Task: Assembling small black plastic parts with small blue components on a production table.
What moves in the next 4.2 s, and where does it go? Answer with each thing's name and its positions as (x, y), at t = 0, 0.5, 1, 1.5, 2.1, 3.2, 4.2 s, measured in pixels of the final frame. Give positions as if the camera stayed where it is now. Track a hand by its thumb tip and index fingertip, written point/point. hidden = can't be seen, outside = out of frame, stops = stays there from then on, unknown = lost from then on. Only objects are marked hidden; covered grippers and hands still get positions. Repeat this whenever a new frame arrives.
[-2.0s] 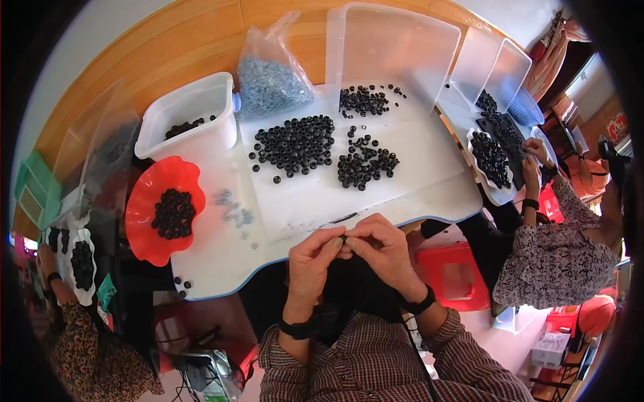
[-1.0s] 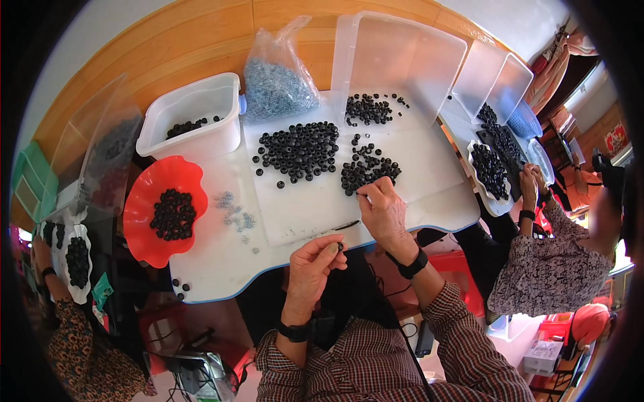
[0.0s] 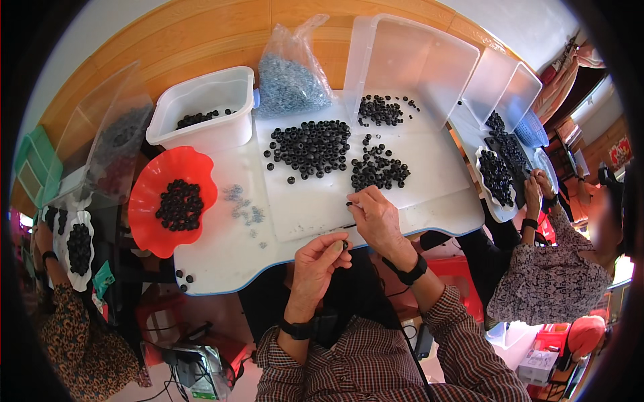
round black plastic cap: (342, 241) (336, 239) (338, 240) (334, 242) (334, 245) (336, 250) (320, 254)
small black plastic ring: (349, 204) (341, 227) (343, 231) (341, 240) (339, 244) hidden hidden
right hand: (355, 205)/(354, 198) (349, 230)/(345, 223) (348, 235)/(345, 226) (347, 242)/(345, 235) (344, 245)/(341, 237) (344, 254)/(344, 246) (341, 255)/(346, 243)

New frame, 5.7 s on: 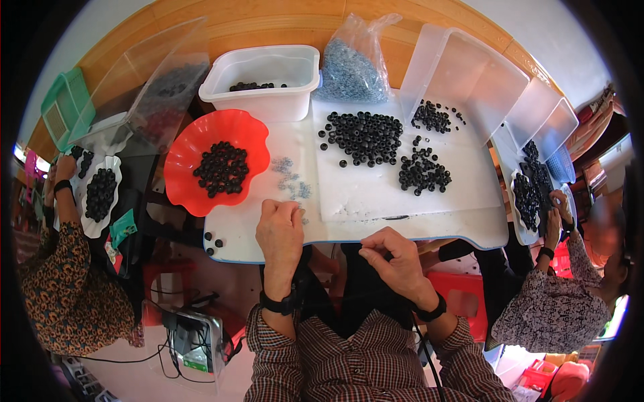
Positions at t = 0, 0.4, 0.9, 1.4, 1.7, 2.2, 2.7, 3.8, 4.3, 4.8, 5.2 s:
small pale blue component: hidden hidden hidden hidden (314, 201) (357, 225) (374, 229) (366, 220) (383, 223) hidden hidden
left hand: (296, 211)/(294, 205) (303, 211)/(299, 204) (300, 206)/(300, 201) (307, 205)/(301, 201) (313, 201)/(309, 205) (353, 221)/(357, 234) (369, 229)/(372, 237) (359, 221)/(365, 221) (378, 225)/(382, 227) (405, 208)/(402, 207) (417, 197)/(412, 195)
right hand: (365, 252)/(369, 244) (366, 253)/(369, 245) (364, 253)/(367, 246) (364, 254)/(366, 247) (362, 248)/(363, 242) (364, 232)/(363, 226) (380, 234)/(378, 230) (378, 205)/(382, 205) (390, 230)/(387, 224) (414, 226)/(415, 223) (422, 226)/(423, 224)

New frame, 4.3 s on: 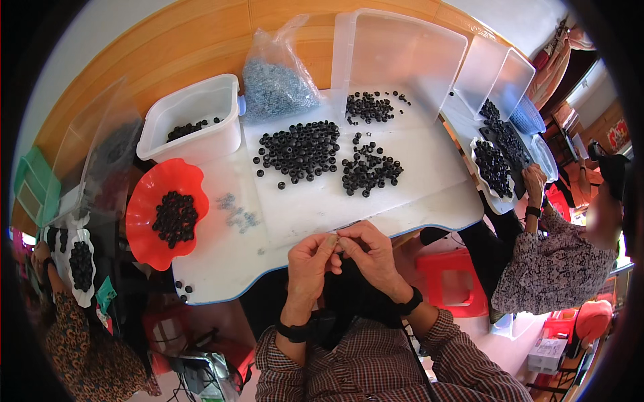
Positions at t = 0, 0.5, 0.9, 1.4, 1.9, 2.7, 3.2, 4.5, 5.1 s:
round black plastic cap: hidden hidden hidden hidden (349, 232) (333, 247) (331, 245) stops
left hand: (331, 237)/(337, 238) (357, 212)/(354, 212) (369, 197)/(364, 196) (357, 210)/(359, 200) (337, 227)/(348, 227) (327, 241)/(337, 238) (322, 241)/(331, 236) (322, 238)/(331, 229) (317, 239)/(329, 231)
right hand: (344, 240)/(340, 234) (371, 228)/(371, 225) (380, 226)/(381, 224) (381, 227)/(382, 223) (363, 233)/(361, 228) (341, 249)/(343, 246) (360, 212)/(362, 209) (343, 233)/(341, 226) (340, 238)/(339, 233)

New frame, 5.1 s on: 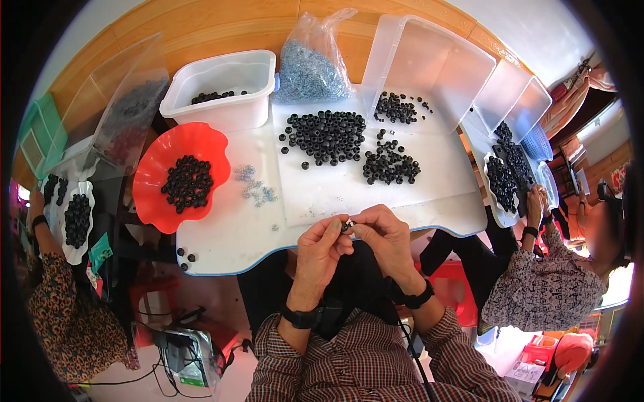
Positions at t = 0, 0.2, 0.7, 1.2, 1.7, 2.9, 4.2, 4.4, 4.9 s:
round black plastic cap: (344, 226) (345, 227) (345, 229) (347, 232) (347, 236) (338, 239) hidden hidden hidden
left hand: (333, 223)/(345, 217) (334, 223)/(346, 217) (334, 222)/(347, 219) (339, 228)/(348, 221) (339, 233)/(345, 225) (331, 233)/(343, 229) (251, 192)/(257, 182) (325, 196)/(326, 191) (370, 184)/(370, 176)
right hand: (357, 225)/(356, 220) (356, 228)/(354, 222) (356, 230)/(354, 223) (358, 233)/(357, 227) (353, 240)/(356, 233) (361, 248)/(361, 240) (344, 202)/(346, 198) (348, 206)/(351, 204) (383, 215)/(385, 213)

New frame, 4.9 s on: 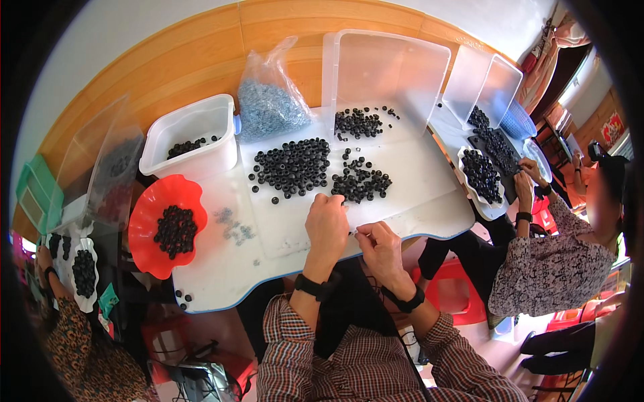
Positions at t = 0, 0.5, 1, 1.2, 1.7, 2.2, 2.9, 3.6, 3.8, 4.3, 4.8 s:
round black plastic cap: (343, 203) (340, 208) (325, 236) (317, 245) (294, 269) (308, 284) (301, 282) (294, 281) (292, 284) (296, 289) (302, 291)
left hand: (342, 206)/(341, 198) (340, 210)/(338, 204) (323, 242)/(326, 227) (312, 250)/(315, 234) (290, 272)/(291, 261) (304, 282)/(307, 272) (319, 283)/(323, 276) (288, 282)/(295, 271) (288, 283)/(295, 272) (295, 285)/(301, 279) (300, 287)/(307, 282)
right hand: (360, 234)/(362, 231) (361, 237)/(363, 233) (351, 237)/(351, 232) (342, 238)/(341, 234) (304, 231)/(302, 227) (314, 225)/(310, 213) outside (311, 288)/(307, 280) (304, 287)/(302, 280) (305, 290)/(303, 284) (312, 293)/(312, 284)

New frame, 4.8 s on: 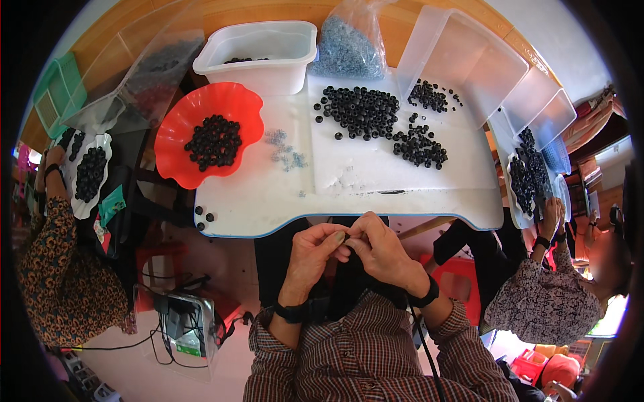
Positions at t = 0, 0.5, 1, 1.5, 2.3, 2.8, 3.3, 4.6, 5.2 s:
round black plastic cap: (346, 236) (345, 238) (348, 235) hidden hidden (228, 209) stops
round black plastic cap: hidden hidden hidden hidden hidden hidden hidden (379, 192) (359, 205)
left hand: (341, 233)/(348, 229) (340, 233)/(347, 231) (342, 230)/(349, 227) (277, 211)/(273, 208) (250, 205)/(241, 200) (306, 204)/(303, 198) (380, 182)/(381, 176) (373, 193)/(381, 182) (349, 207)/(359, 194)
right hand: (352, 242)/(357, 232) (351, 245)/(357, 238) (353, 244)/(361, 236) (361, 224)/(367, 221) (365, 183)/(365, 177) (356, 176)/(357, 174) (396, 195)/(398, 192) (405, 206)/(405, 199) (382, 212)/(380, 205)

